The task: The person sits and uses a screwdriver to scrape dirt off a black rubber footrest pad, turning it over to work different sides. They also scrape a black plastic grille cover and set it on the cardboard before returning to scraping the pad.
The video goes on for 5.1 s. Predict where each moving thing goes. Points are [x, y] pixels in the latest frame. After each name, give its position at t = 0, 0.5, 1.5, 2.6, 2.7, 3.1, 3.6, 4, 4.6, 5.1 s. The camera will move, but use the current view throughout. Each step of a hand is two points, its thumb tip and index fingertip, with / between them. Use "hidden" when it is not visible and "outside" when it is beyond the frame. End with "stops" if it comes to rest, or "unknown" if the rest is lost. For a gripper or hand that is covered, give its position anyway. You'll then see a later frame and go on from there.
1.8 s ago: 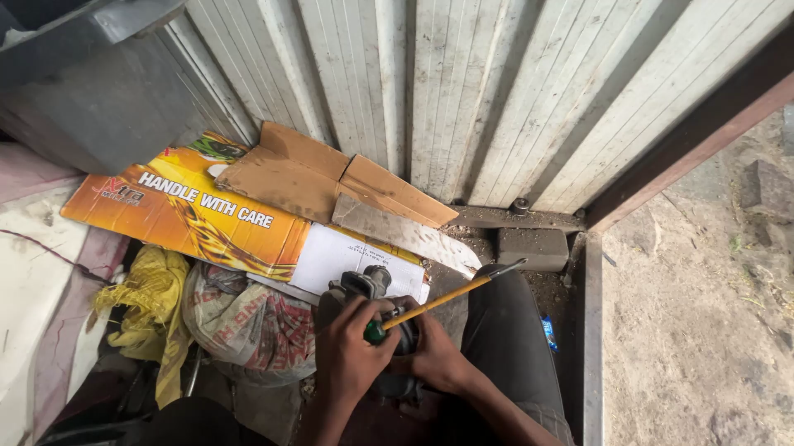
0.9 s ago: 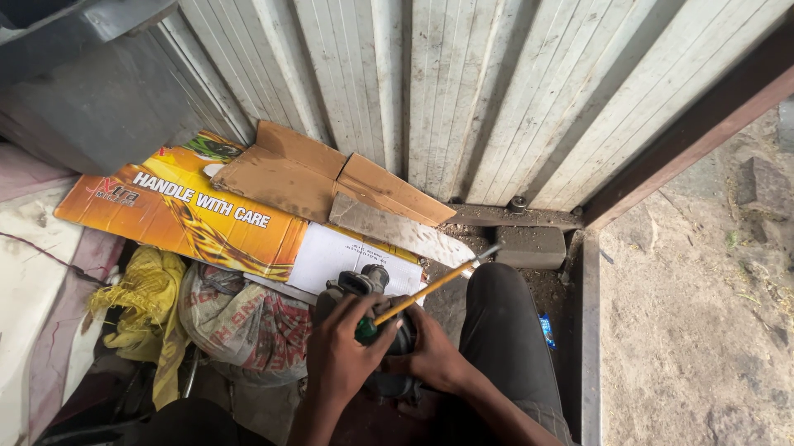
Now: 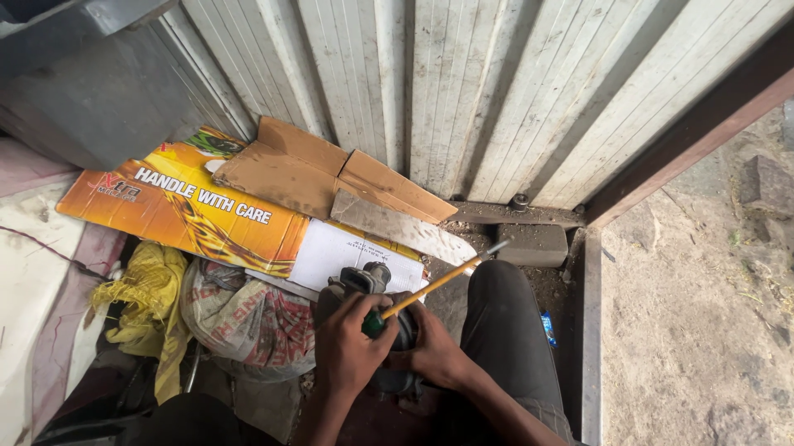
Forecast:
yellow-shafted screwdriver with green handle: [429, 287] [430, 292] [436, 296] [447, 311] [446, 308] [446, 302] [397, 301] [428, 426] [342, 354] [225, 324]
black plastic air filter housing with hose: [370, 325] [370, 326] [370, 326] [371, 327] [371, 328] [369, 326] [374, 332] [363, 331] [362, 327] [344, 338]
left hand: [393, 316]/[385, 300] [391, 320]/[389, 302] [393, 322]/[388, 303] [389, 320]/[381, 306] [390, 318]/[381, 303] [395, 324]/[379, 310] [376, 335]/[361, 341] outside [336, 396]/[327, 404] [272, 370]/[258, 363]
right hand: [387, 363]/[391, 304] [384, 364]/[388, 305] [387, 365]/[390, 305] [387, 365]/[402, 295] [386, 366]/[401, 295] [383, 368]/[397, 296] [378, 370]/[383, 308] [374, 368]/[375, 310] [384, 354]/[387, 303] [389, 360]/[384, 307]

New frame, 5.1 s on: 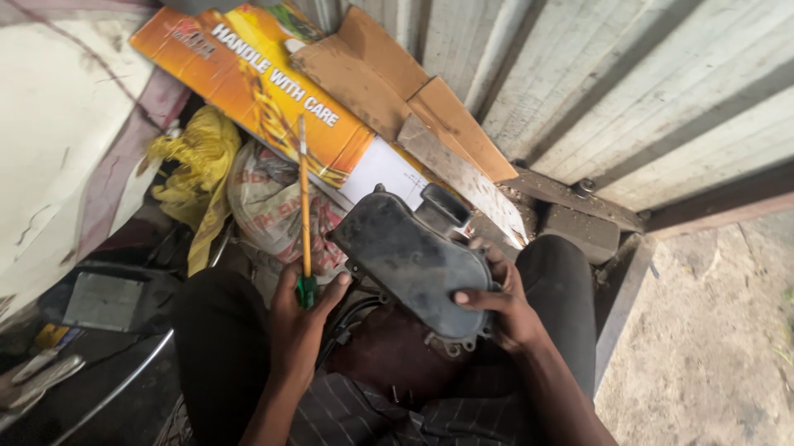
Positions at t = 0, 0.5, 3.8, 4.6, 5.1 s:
yellow-shafted screwdriver with green handle: [305, 217] [260, 232] hidden hidden hidden
black plastic air filter housing with hose: [416, 266] [395, 287] [450, 292] [449, 301] [446, 304]
left hand: [343, 275]/[326, 264] [341, 281]/[307, 248] unknown
right hand: [459, 302]/[463, 248] [457, 331]/[469, 280] [461, 211]/[482, 188] [465, 240]/[505, 198] [444, 239]/[506, 188]

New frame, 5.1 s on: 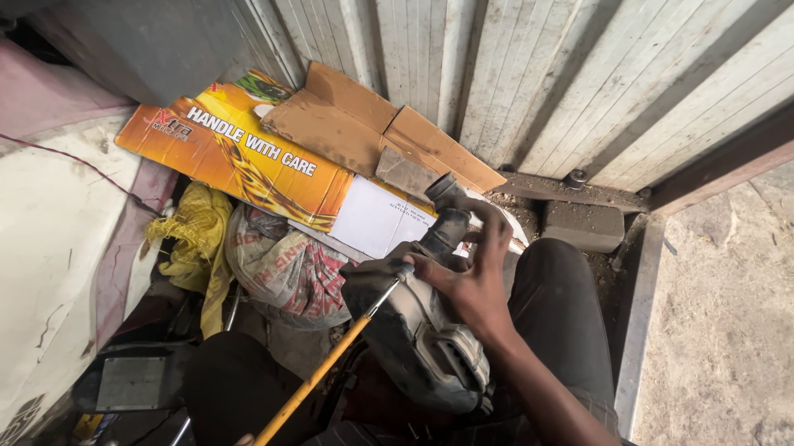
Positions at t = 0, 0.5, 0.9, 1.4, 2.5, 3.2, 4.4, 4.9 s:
yellow-shafted screwdriver with green handle: hidden [299, 382] [281, 382] [270, 345] [252, 346] [256, 359] [271, 375] [270, 377]
black plastic air filter housing with hose: [419, 325] [420, 346] [414, 347] [414, 336] stops
right hand: [406, 263]/[457, 203] [401, 283]/[397, 284] [393, 333]/[380, 270] [355, 328]/[374, 285] [363, 336]/[373, 288] [368, 331]/[378, 283] [389, 341]/[372, 275] [394, 343]/[372, 272]

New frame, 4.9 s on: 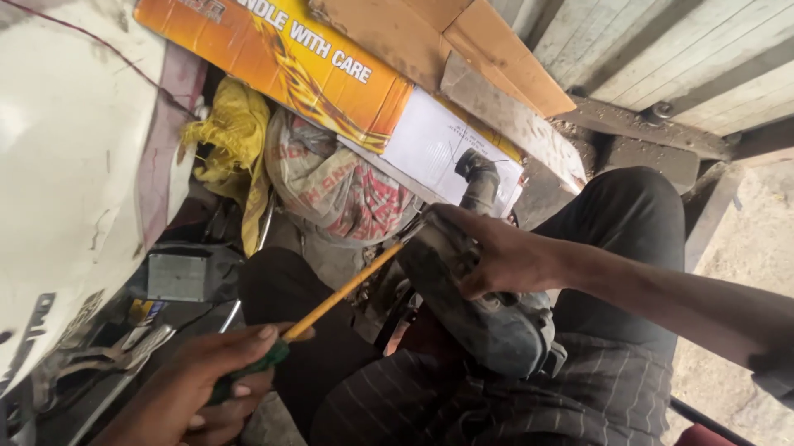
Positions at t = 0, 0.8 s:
yellow-shafted screwdriver with green handle: [318, 312] [300, 296]
left hand: [263, 338]/[283, 346] [253, 314]/[264, 315]

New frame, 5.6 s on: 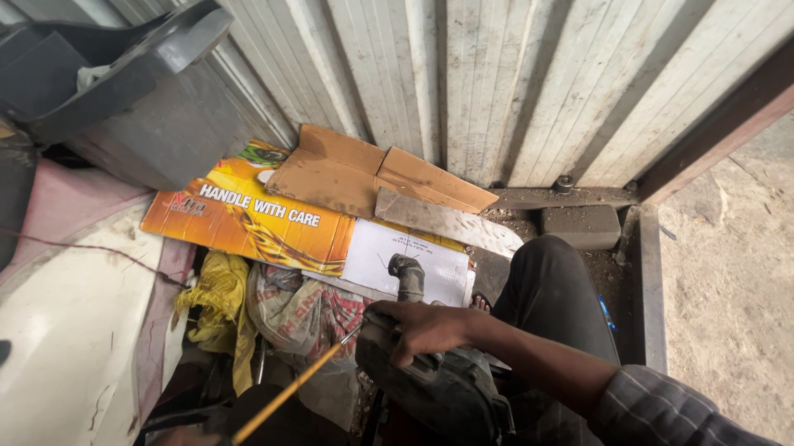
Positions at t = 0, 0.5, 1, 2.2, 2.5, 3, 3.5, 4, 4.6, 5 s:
yellow-shafted screwdriver with green handle: hidden [269, 399] [269, 403] [245, 409] [252, 406] [264, 413] [273, 319] [334, 290] [327, 293] [328, 297]
black plastic air filter housing with hose: [429, 374] [421, 374] [417, 372] [405, 379] [409, 377] [405, 377] [409, 382] [396, 358] stops
right hand: [402, 367]/[370, 308] [394, 363]/[361, 316] [395, 365]/[360, 313] [388, 364]/[362, 307] [384, 364]/[360, 306] [384, 367]/[347, 321] [388, 370]/[354, 317] [389, 375]/[351, 331] stops

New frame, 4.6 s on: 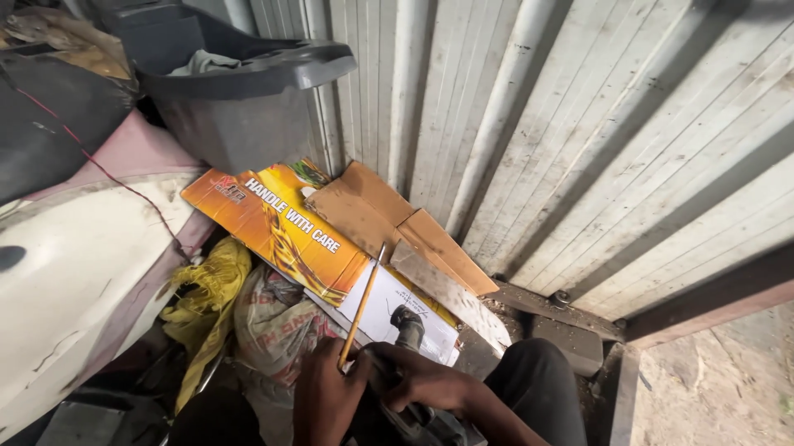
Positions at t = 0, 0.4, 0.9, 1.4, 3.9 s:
black plastic air filter housing with hose: [403, 396] [401, 400] [406, 400] [403, 398] [400, 378]

